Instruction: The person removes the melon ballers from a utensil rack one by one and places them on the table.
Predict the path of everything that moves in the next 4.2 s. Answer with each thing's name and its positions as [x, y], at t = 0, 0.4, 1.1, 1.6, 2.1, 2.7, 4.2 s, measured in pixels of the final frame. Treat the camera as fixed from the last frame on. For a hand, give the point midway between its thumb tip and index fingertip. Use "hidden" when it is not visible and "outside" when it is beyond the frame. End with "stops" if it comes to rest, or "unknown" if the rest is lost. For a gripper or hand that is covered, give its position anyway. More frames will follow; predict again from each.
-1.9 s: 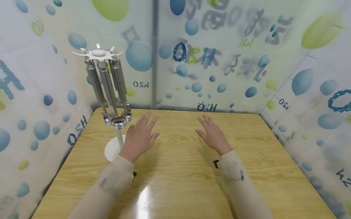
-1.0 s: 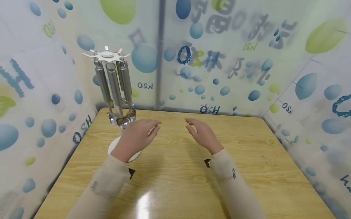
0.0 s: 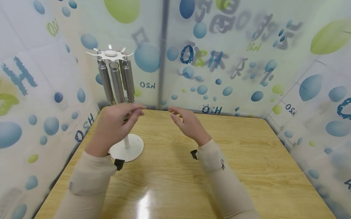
left hand: [139, 110] [115, 91] [80, 50] [87, 49] [92, 48] [94, 52] [94, 53]
right hand: [166, 112] [161, 110] [159, 110] [159, 113] [156, 115] [151, 114] [123, 78]

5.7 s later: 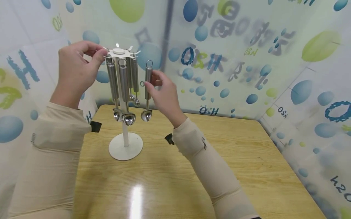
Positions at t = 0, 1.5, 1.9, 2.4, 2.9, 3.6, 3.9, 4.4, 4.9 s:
large steel melon baller: [148, 91] [165, 112] [165, 115] [164, 118] [165, 125] [163, 132] [164, 134] stops
right hand: [144, 77] [161, 99] [162, 101] [161, 106] [161, 112] [160, 120] [160, 124] [161, 127] [160, 128]

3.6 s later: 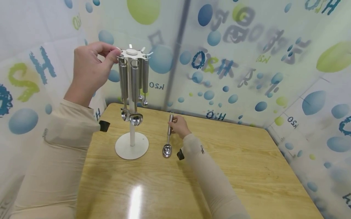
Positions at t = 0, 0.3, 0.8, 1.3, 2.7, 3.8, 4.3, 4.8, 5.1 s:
large steel melon baller: [169, 133] [170, 136] [169, 138] [169, 138] stops
right hand: [167, 121] [167, 125] [167, 128] [167, 129] [146, 90] [132, 83] [130, 84] [131, 85] [135, 87]

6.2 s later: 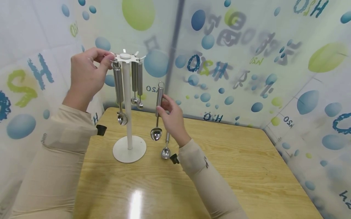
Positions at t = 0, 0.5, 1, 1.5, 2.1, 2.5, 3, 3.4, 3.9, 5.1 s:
large steel melon baller: [159, 111] [169, 116] [174, 123] [177, 131] [178, 137] [178, 139] [177, 141] [176, 142] [176, 142] [179, 140]
right hand: [156, 100] [167, 105] [172, 113] [175, 121] [176, 128] [176, 130] [175, 133] [174, 134] [174, 134] [145, 107]

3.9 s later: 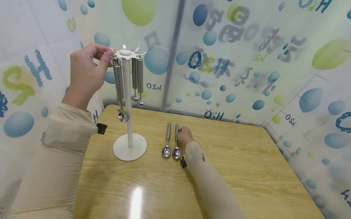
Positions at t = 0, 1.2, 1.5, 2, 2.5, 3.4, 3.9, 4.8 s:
large steel melon baller: [119, 91] [119, 91] [119, 91] [119, 91] [120, 92] [116, 102] [126, 103] [144, 109]
right hand: [174, 132] [145, 104] [124, 100] [117, 92] [116, 90] [112, 99] [122, 100] [139, 103]

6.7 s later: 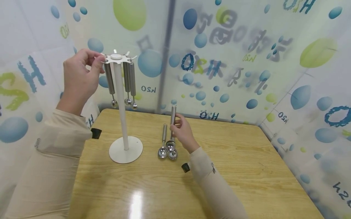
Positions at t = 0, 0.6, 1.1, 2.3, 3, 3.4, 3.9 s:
large steel melon baller: [172, 126] [178, 130] [182, 134] [184, 140] [182, 142] stops
right hand: [169, 119] [176, 123] [179, 126] [181, 135] [180, 136] [180, 137] [182, 134]

